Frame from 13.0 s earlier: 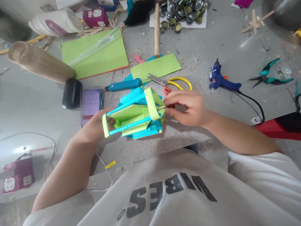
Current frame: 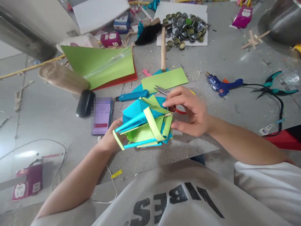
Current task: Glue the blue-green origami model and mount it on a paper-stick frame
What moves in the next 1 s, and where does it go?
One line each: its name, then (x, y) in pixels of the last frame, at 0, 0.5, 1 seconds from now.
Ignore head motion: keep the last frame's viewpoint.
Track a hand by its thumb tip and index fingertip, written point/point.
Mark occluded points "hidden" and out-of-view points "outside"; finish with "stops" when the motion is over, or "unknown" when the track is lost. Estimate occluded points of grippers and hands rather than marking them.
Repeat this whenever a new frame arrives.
right hand: (169, 129)/(162, 109) (171, 124)/(167, 114) (175, 119)/(171, 114)

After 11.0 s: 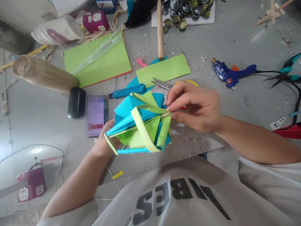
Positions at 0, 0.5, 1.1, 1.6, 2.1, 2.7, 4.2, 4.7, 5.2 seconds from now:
blue-green origami model with paper-stick frame: (140, 123) (138, 117) (145, 120) (148, 121) (148, 120) (148, 121) (150, 115) (149, 114) (149, 117)
right hand: (166, 120)/(166, 117) (169, 114)/(164, 112) (164, 115)/(162, 100) (163, 116)/(165, 103) (164, 115)/(164, 105) (169, 112)/(167, 108) (168, 103)/(166, 103) (166, 107)/(164, 105) (165, 109)/(165, 107)

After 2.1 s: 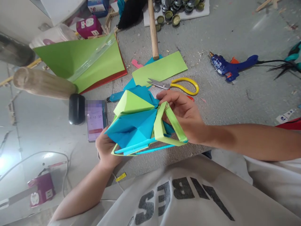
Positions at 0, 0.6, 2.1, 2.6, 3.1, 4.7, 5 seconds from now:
blue-green origami model with paper-stick frame: (145, 122) (144, 124) (146, 117) (146, 116) (145, 119) (131, 136) (134, 128)
left hand: (136, 135)/(122, 139) (136, 136)/(122, 143) (133, 134)/(124, 135) (129, 136)/(124, 133) (127, 130)/(121, 132) unknown
right hand: (158, 118)/(159, 107) (163, 114)/(161, 110) (163, 104)/(161, 104) (161, 108)/(160, 106) (161, 110)/(160, 108) (162, 133)/(157, 125) (163, 126)/(159, 123)

